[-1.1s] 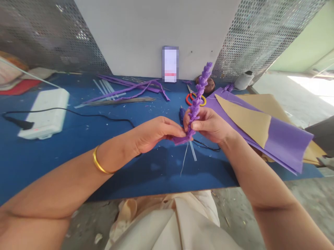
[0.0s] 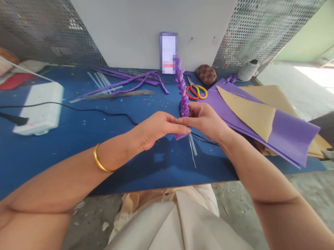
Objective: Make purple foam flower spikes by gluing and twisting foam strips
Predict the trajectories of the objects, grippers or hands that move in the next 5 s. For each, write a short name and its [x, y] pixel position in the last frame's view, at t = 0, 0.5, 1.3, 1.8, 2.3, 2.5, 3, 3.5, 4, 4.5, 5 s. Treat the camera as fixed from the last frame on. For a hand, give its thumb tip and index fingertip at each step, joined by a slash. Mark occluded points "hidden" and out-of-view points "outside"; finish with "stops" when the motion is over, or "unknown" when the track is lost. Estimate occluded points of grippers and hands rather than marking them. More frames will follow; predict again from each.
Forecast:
purple foam flower spike: [182, 90] [179, 91] [193, 82] [197, 85] [191, 90] [189, 92] [184, 95] [180, 90] [196, 83] [202, 84] [195, 89]
left hand: [190, 131]/[190, 132] [190, 123]/[189, 124] [191, 127]/[190, 129] [186, 127]/[188, 130] [185, 129]/[185, 133] [185, 130]/[184, 133] [189, 130]/[184, 132] [190, 123]/[187, 125] [190, 126]/[188, 125] [184, 126]/[189, 125] [184, 127]/[183, 130]
right hand: [175, 121]/[183, 121] [189, 113]/[181, 109] [189, 123]/[186, 115] [193, 123]/[190, 114] [188, 128]/[190, 120] [184, 129]/[186, 120] [180, 125]/[182, 119] [190, 125]/[182, 113] [187, 124]/[184, 114] [191, 121]/[187, 113] [189, 128]/[186, 121]

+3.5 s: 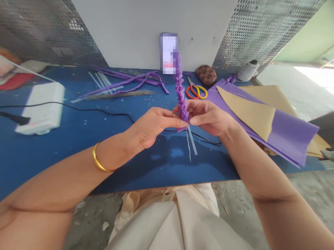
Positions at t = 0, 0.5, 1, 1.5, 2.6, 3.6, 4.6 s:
purple foam flower spike: [181, 90] [196, 83] [201, 84] [195, 89] [180, 85] [195, 79] [203, 77]
left hand: [190, 123]/[187, 124] [190, 126]/[188, 125] [184, 125]/[189, 125] [185, 127]/[183, 130] [183, 119]/[182, 122] [188, 120]/[187, 121] [185, 120]/[184, 124]
right hand: [190, 124]/[182, 113] [187, 124]/[184, 113] [191, 121]/[187, 112] [189, 127]/[186, 120] [183, 114]/[182, 109] [187, 118]/[185, 107] [186, 119]/[189, 111]

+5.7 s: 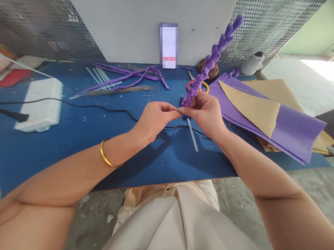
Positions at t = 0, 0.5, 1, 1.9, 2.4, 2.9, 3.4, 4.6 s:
purple foam flower spike: [209, 67] [192, 61] [186, 63] [210, 55] [195, 57] [174, 52] [159, 38] [141, 55]
left hand: [182, 113]/[181, 115] [183, 115]/[183, 116] [179, 113]/[184, 116] [190, 107]/[190, 111] [191, 114]/[191, 114] [182, 99]/[183, 102] [173, 84]/[178, 98] [167, 76]/[170, 81]
right hand: [178, 110]/[189, 108] [182, 109]/[188, 107] [182, 107]/[189, 106] [189, 98]/[194, 99] [186, 104]/[190, 104] [189, 90]/[184, 97] [178, 104]/[175, 114] [175, 115]/[174, 122]

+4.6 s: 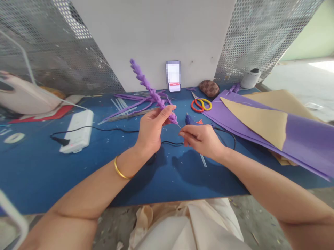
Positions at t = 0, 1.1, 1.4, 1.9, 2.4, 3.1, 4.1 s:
purple foam flower spike: [153, 93] [159, 98] [160, 96] [159, 95] [164, 98] [168, 99] [165, 96]
left hand: [172, 106]/[175, 108] [181, 114]/[183, 112] [180, 112]/[183, 111] [179, 112]/[183, 112] [182, 115]/[186, 113] [184, 117]/[188, 117] [178, 110]/[185, 111]
right hand: [182, 134]/[181, 139] [182, 126]/[185, 132] [188, 120]/[185, 126] [193, 114]/[194, 127] [188, 121]/[191, 125] [197, 112]/[200, 111] [187, 125]/[189, 126]

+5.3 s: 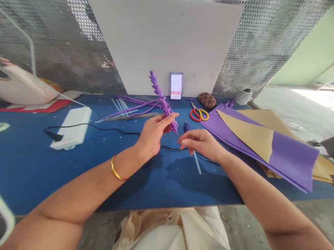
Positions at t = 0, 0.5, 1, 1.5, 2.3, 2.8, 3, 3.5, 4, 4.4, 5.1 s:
purple foam flower spike: [163, 101] [176, 97] [179, 96] [173, 97] [178, 95] [171, 95] [177, 95] [170, 105] [171, 109] [170, 107] [164, 112]
left hand: [178, 115]/[179, 116] [185, 124]/[184, 126] [186, 126]/[184, 130] [186, 126]/[186, 128] [186, 127]/[183, 130] [187, 127]/[186, 130] [185, 122]/[186, 126] [172, 107]/[172, 107] [174, 109]/[171, 111] [173, 109]/[171, 109] [164, 100]/[165, 101]
right hand: [181, 140]/[180, 143] [182, 137]/[182, 138] [179, 140]/[180, 143] [180, 141]/[179, 143] [180, 142]/[179, 143] [180, 142]/[179, 143] [179, 143]/[178, 144] [176, 146]/[176, 147] [172, 150]/[171, 152] [174, 148]/[174, 149] [176, 148]/[176, 150]

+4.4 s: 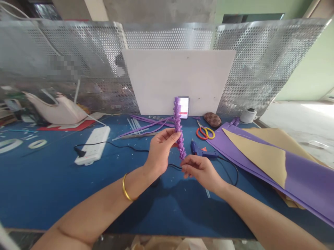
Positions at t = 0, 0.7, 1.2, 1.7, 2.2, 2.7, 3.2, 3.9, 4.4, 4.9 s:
purple foam flower spike: [179, 129] [173, 133] [172, 134] [172, 135] [174, 132] [176, 129] [174, 131] [172, 132] [169, 132] [176, 121]
left hand: [182, 132]/[180, 131] [174, 125]/[175, 124] [169, 121]/[172, 122] [173, 124]/[175, 125] [172, 124]/[177, 124] [180, 130]/[178, 130] [178, 128]/[179, 127] [175, 126]/[181, 128] [167, 119]/[166, 120] [186, 136]/[188, 136]
right hand: [182, 167]/[183, 168] [184, 167]/[184, 169] [184, 167]/[184, 170] [184, 167]/[184, 170] [185, 165]/[185, 168] [186, 164]/[185, 167] [186, 163]/[185, 167] [185, 164]/[184, 168] [183, 167]/[183, 167] [190, 155]/[190, 156]

